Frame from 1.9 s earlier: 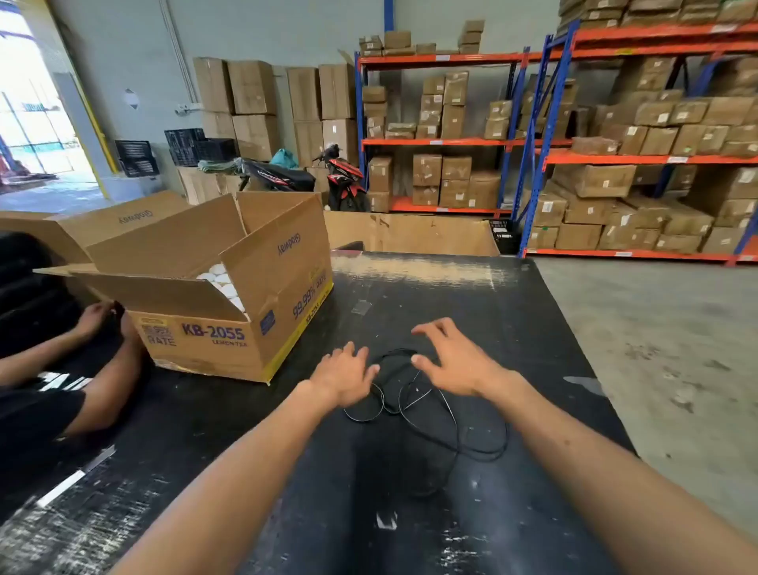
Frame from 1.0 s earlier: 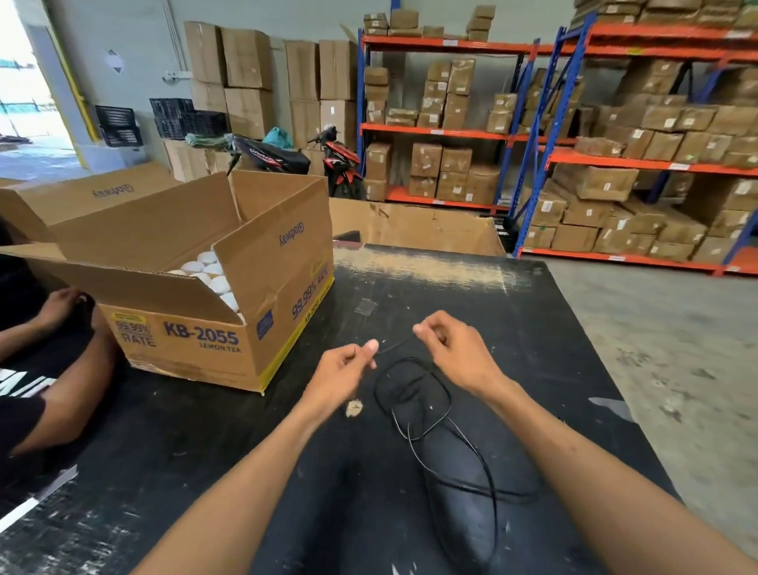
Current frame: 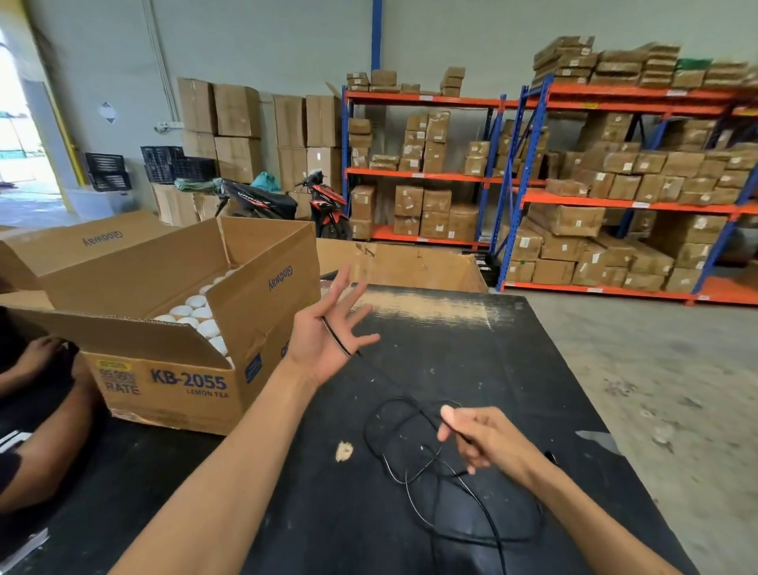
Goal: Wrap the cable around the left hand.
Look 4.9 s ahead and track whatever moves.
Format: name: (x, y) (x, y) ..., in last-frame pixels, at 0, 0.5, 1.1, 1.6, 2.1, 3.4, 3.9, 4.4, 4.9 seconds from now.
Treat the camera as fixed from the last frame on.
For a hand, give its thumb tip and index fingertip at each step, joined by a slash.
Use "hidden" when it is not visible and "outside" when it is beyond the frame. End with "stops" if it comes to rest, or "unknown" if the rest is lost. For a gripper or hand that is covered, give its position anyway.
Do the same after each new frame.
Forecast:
black cable: (426, 456) (451, 425) (400, 401) (431, 392) (408, 379) (460, 362) (403, 320) (444, 348) (395, 323)
left hand: (344, 287)/(355, 268) (420, 342)/(458, 350) (321, 269)/(338, 264) (426, 280)/(463, 278) (369, 266)/(390, 262) (475, 300)/(513, 299) (366, 232)/(387, 223) (454, 284)/(492, 282) (380, 257)/(402, 252)
right hand: (442, 407)/(440, 440) (444, 268)/(445, 282) (434, 394)/(442, 412) (456, 317)/(454, 329) (473, 344)/(480, 359) (497, 253)/(495, 264) (452, 352)/(458, 368) (477, 282)/(469, 283) (467, 329)/(478, 346)

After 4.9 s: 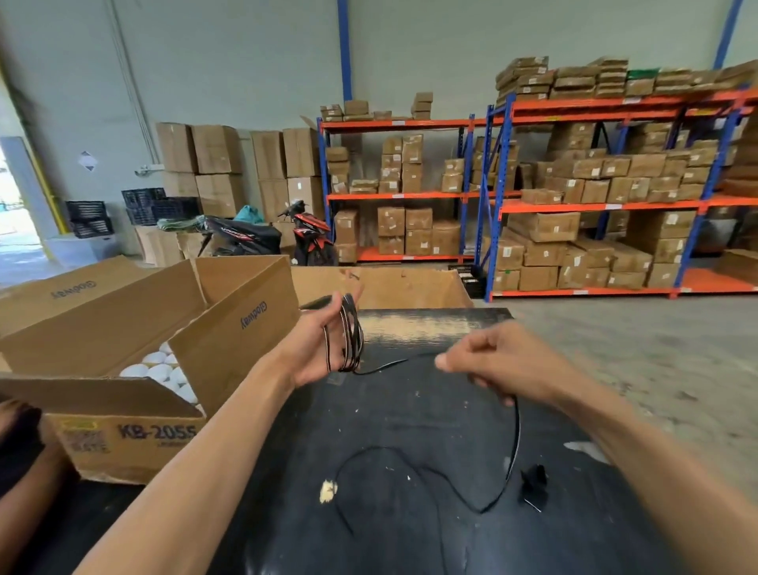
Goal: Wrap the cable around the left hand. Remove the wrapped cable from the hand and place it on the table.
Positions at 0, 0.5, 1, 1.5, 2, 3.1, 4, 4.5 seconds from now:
black cable: (361, 362) (417, 363) (377, 370) (412, 349) (380, 371) (389, 353) (420, 379) (415, 378)
left hand: (349, 293)/(372, 286) (421, 308)/(460, 299) (376, 322)/(397, 319) (409, 297)/(448, 286) (385, 328)/(404, 322) (379, 303)/(402, 295) (398, 316)/(389, 377) (388, 319)/(389, 370)
right hand: (434, 361)/(448, 377) (445, 329)/(443, 341) (432, 340)/(443, 358) (437, 345)/(435, 361) (430, 365)/(446, 388) (429, 371)/(424, 385) (447, 312)/(419, 336) (426, 312)/(411, 346)

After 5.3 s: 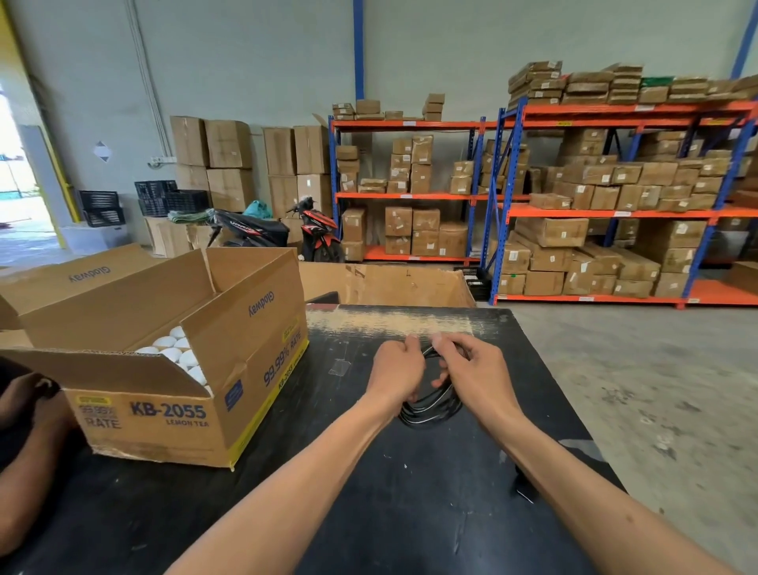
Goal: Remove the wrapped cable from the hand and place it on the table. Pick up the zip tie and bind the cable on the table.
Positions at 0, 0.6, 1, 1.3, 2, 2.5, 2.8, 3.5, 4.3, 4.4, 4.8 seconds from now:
black cable: (429, 391) (470, 410) (494, 438) (474, 423) (457, 428) (475, 421) (494, 419) (506, 408) (538, 430) (538, 429) (512, 438)
black tie strip: (529, 469) (529, 469) (529, 469) (529, 469) (505, 418) (487, 409) (487, 402) (512, 398) (532, 403) (532, 402) (507, 399)
left hand: (412, 334)/(417, 364) (462, 368)/(459, 396) (477, 410)/(480, 414) (453, 402)/(461, 411) (439, 412)/(444, 418) (464, 399)/(461, 403) (475, 398)/(487, 405) (490, 385)/(495, 390) (526, 409)/(533, 408) (526, 410)/(535, 411) (500, 415)/(513, 419)
right hand: (437, 337)/(428, 337) (480, 366)/(475, 372) (497, 398)/(490, 395) (538, 431)/(525, 426) (517, 410)/(515, 411) (496, 421)/(496, 416) (495, 417)/(488, 399) (514, 407)/(516, 404) (543, 412)/(542, 410) (543, 410)/(541, 409) (521, 416)/(518, 407)

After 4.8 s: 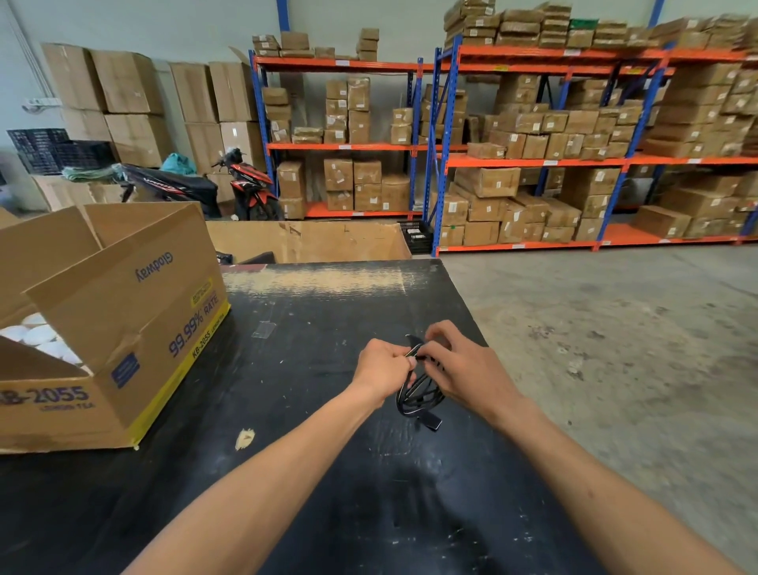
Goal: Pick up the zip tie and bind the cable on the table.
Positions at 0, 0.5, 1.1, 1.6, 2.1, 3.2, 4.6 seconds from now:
black cable: (420, 382) (427, 372) (427, 373) (418, 357) (418, 374) (425, 369) (394, 366)
black tie strip: (416, 345) (426, 337) (433, 337) (450, 332) (449, 374) (441, 394) hidden
black tie strip: (430, 421) (430, 421) (430, 421) (430, 421) (430, 421) (430, 421) (406, 356)
left hand: (410, 361)/(423, 363) (423, 350)/(430, 340) (413, 350)/(426, 345) (401, 325)/(412, 331) (405, 311)/(413, 330) (418, 341)/(423, 340) (382, 351)/(386, 343)
right hand: (427, 360)/(425, 351) (443, 339)/(438, 334) (435, 341)/(428, 321) (458, 339)/(453, 347) (429, 342)/(420, 340) (443, 336)/(434, 330) (418, 357)/(415, 364)

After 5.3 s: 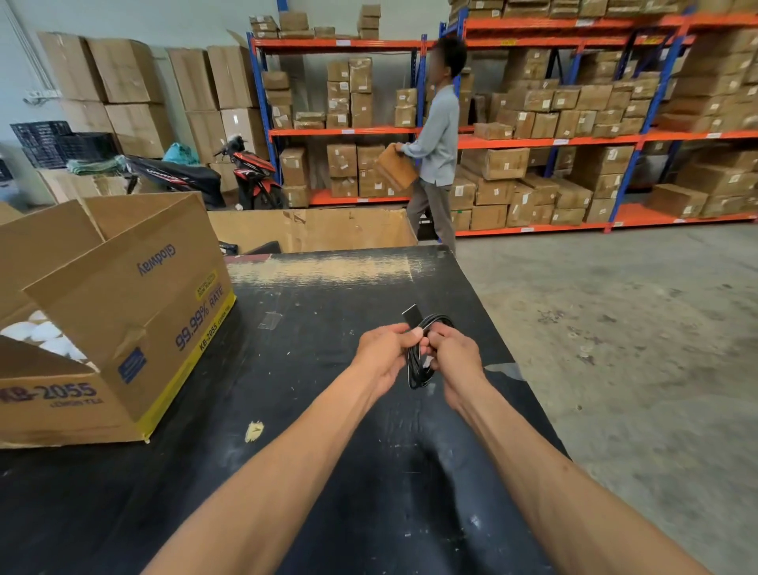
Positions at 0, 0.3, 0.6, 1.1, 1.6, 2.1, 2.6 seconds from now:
black cable: (424, 353) (408, 370) (415, 372) (417, 386) (436, 360) (458, 406) (463, 403)
black tie strip: hidden hidden hidden (411, 416) (408, 357) (437, 392) (442, 387)
black tie strip: (413, 318) (412, 334) (416, 337) (427, 349) (459, 347) (491, 405) (489, 399)
left hand: (420, 337)/(412, 329) (407, 347)/(411, 339) (410, 350)/(416, 350) (423, 359)/(426, 367) (432, 364)/(442, 350) (445, 389)/(429, 390) (444, 387)/(433, 389)
right hand: (431, 341)/(423, 326) (424, 340)/(429, 335) (423, 347)/(419, 337) (436, 349)/(437, 347) (462, 344)/(456, 343) (482, 406)/(486, 394) (488, 396)/(493, 392)

